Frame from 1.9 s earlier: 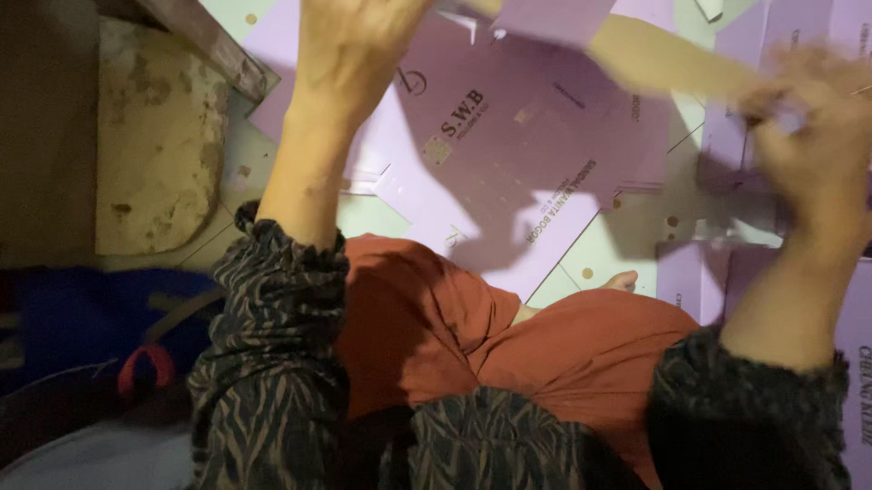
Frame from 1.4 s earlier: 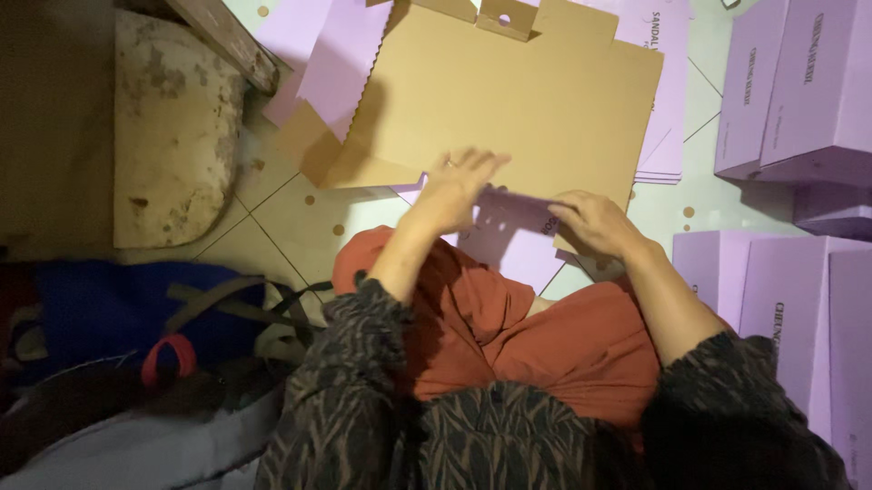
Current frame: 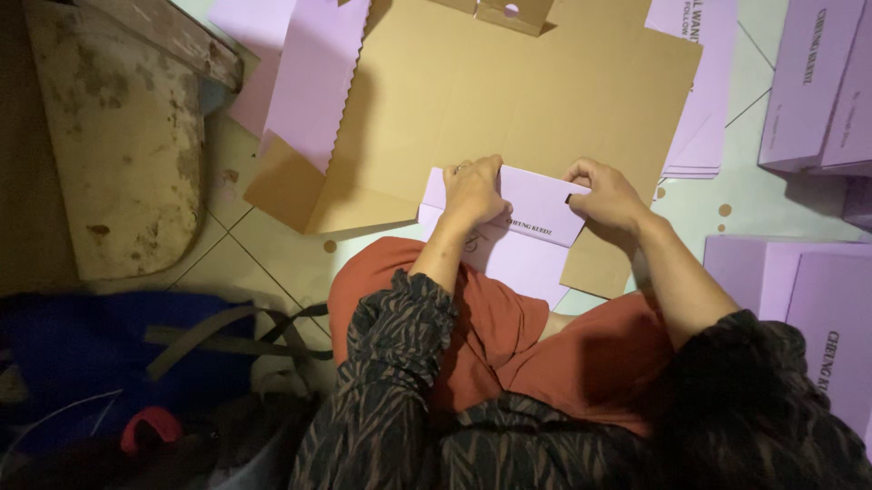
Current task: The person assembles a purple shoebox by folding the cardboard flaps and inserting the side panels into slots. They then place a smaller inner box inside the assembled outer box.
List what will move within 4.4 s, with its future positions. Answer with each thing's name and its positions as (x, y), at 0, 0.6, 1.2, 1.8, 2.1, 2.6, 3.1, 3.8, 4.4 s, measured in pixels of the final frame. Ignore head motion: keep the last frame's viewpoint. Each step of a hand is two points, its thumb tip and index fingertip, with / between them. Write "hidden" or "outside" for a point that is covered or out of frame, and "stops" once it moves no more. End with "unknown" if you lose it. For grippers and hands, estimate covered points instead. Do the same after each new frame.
purple cardboard shoebox: (484, 109) (477, 113) (467, 110) (464, 118) (466, 109) (470, 114) (472, 112) (468, 108) (478, 88)
left hand: (508, 210)/(497, 180) (508, 214)/(500, 190) (510, 216)/(500, 192) (510, 213)/(503, 179) (505, 211)/(508, 179) (501, 225)/(512, 216) (494, 219)/(515, 219) (531, 191)/(518, 185) (517, 161)/(514, 154)
right hand: (576, 203)/(572, 192) (607, 161)/(611, 133) (602, 45)/outside (604, 127)/(595, 87) (608, 127)/(597, 85) (645, 177)/(668, 196) (627, 179)/(662, 143) (648, 190)/(664, 123) (685, 169)/(694, 153)

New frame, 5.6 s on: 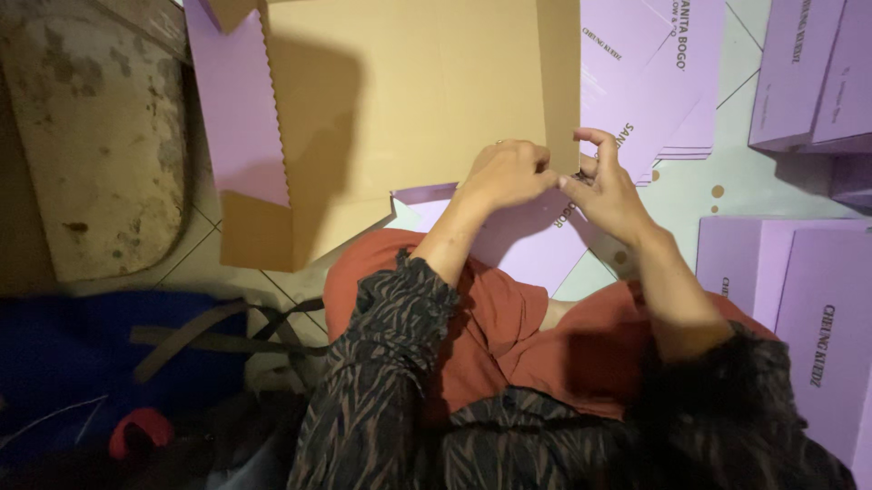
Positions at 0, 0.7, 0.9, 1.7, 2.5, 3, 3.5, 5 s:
purple cardboard shoebox: (409, 95) (407, 100) (408, 101) (408, 100) (409, 103) (404, 104) (402, 102) (454, 87)
left hand: (554, 175)/(543, 173) (548, 176)/(546, 173) (542, 171)/(543, 168) (551, 170)/(543, 172) (542, 174)/(531, 183) (539, 177)/(539, 181) (545, 191)/(542, 182) (547, 207)/(552, 205)
right hand: (564, 180)/(585, 137) (558, 188)/(552, 194) (559, 190)/(552, 195) (553, 200)/(548, 198) (549, 207)/(546, 206) (542, 204)/(542, 205) (544, 200)/(542, 204) (573, 209)/(572, 208)

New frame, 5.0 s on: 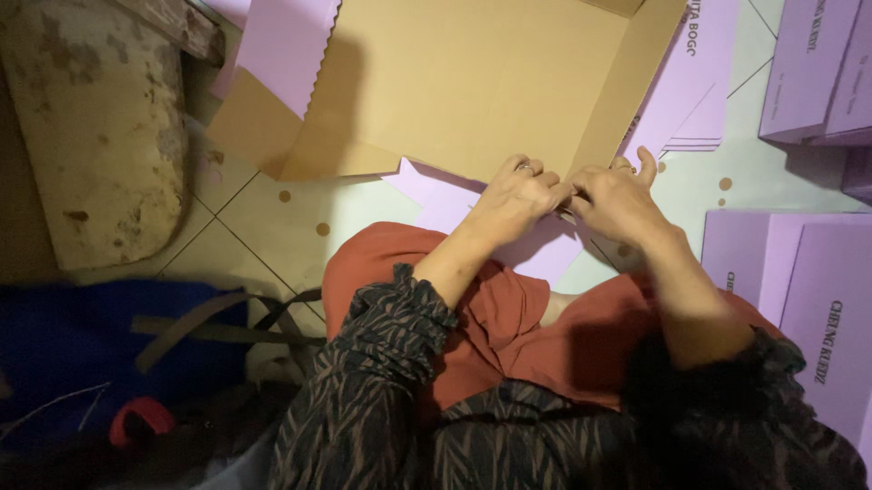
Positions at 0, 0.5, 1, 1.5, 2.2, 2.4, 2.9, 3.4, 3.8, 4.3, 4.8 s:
purple cardboard shoebox: (456, 75) (446, 75) (440, 78) (441, 75) (446, 72) (447, 72) (477, 55) (560, 74) (556, 75) (596, 53) (571, 89)
left hand: (550, 200)/(555, 197) (540, 192)/(543, 194) (536, 185)/(540, 184) (536, 184)/(541, 184) (416, 149)/(421, 111) (421, 148)/(421, 144) (437, 111)/(444, 102) (514, 143)/(519, 132) (544, 177)/(555, 150) (499, 171)/(496, 117) (497, 186)/(497, 153)
right hand: (577, 202)/(576, 201) (565, 192)/(572, 195) (561, 206)/(568, 194) (559, 198)/(562, 187) (585, 177)/(584, 163) (569, 176)/(568, 157) (577, 173)/(563, 164) (547, 173)/(534, 162) (549, 173)/(544, 157) (556, 160)/(549, 137) (526, 184)/(517, 163)

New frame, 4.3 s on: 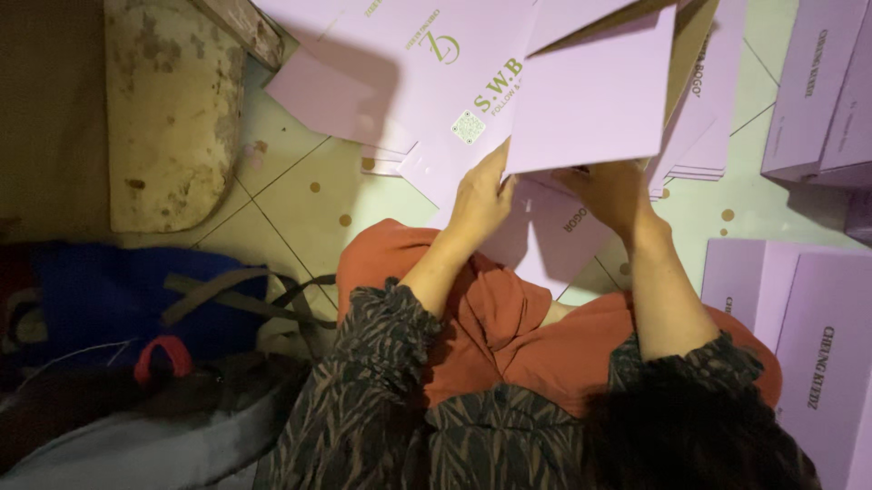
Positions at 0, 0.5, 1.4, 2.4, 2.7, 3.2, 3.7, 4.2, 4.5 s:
purple cardboard shoebox: (606, 82) (584, 116) (594, 104) (569, 89) (574, 99) (572, 83) (551, 90) (527, 100) (501, 107)
left hand: (512, 180)/(513, 131) (510, 198)/(513, 168) (486, 175)/(478, 146) (463, 133)/(423, 94) (468, 123)/(428, 83) (508, 157)/(495, 178) (538, 171)/(542, 172) (534, 191)/(538, 191) (529, 186)/(535, 182)
right hand: (566, 176)/(561, 155) (537, 198)/(530, 179) (562, 189)/(555, 172) (541, 207)/(535, 200) (543, 206)/(545, 208) (555, 174)/(550, 166) (563, 169)/(582, 165) (569, 172)/(569, 190) (566, 187)/(565, 199)

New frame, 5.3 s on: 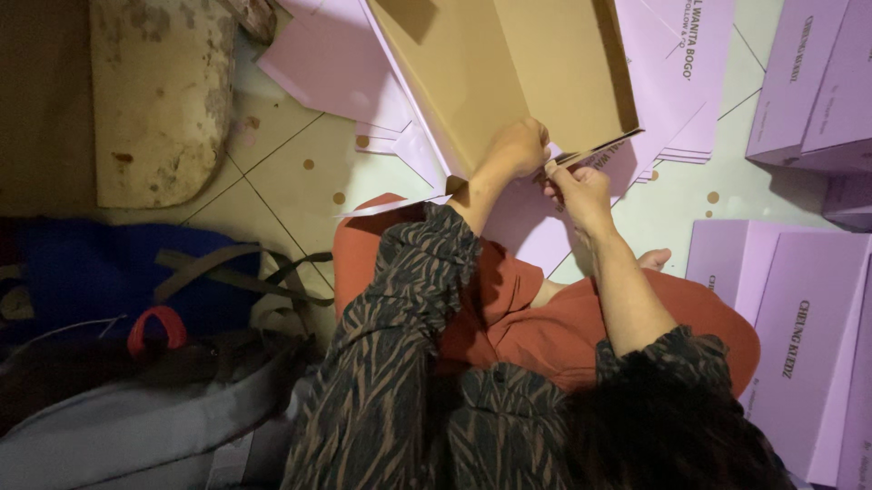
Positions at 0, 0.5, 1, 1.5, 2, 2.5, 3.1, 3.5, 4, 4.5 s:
purple cardboard shoebox: (504, 82) (486, 88) (478, 102) (471, 104) (471, 107) (474, 108) (492, 87) (525, 67) (647, 107) (623, 105)
left hand: (544, 149)/(544, 145) (534, 148)/(542, 143) (536, 156)/(540, 154) (537, 157)/(538, 158) (535, 162)/(540, 163) (533, 167)/(537, 170) (535, 160)/(543, 145) (528, 145)/(538, 138) (518, 178)/(519, 176) (473, 158)/(479, 162)
right hand: (551, 166)/(551, 182) (538, 177)/(535, 186) (538, 179)/(538, 190) (536, 182)/(537, 195) (537, 179)/(544, 188) (535, 181)/(539, 188) (551, 175)/(547, 178) (600, 154)/(594, 142) (532, 172)/(528, 168) (498, 170)/(494, 179)

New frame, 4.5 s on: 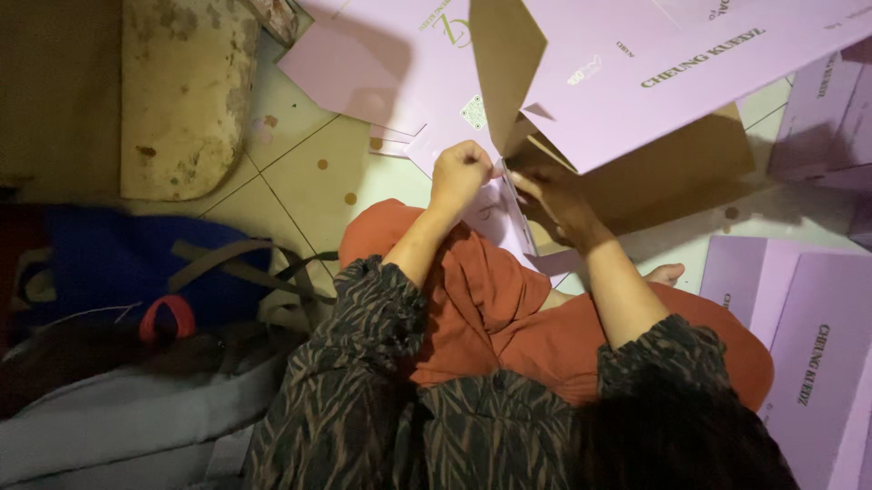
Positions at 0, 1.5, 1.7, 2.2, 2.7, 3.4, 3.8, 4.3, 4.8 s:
purple cardboard shoebox: (640, 116) (610, 138) (594, 117) (580, 95) (577, 88) (562, 82) (543, 81) (534, 102) (560, 115)
left hand: (486, 164)/(491, 169) (483, 160)/(482, 146) (467, 120)/(468, 96) (462, 117)/(456, 112) (467, 98)/(430, 63) (551, 172)/(567, 164) (579, 189)/(589, 162) (615, 214)/(598, 201) (617, 232)/(580, 220)
right hand: (511, 177)/(506, 186) (590, 251)/(578, 226) (627, 278)/(613, 250) (647, 300)/(632, 273) (647, 297)/(633, 272) (735, 264)/(712, 240) (672, 154)/(696, 122) (644, 167)/(661, 137) (667, 137)/(674, 148)

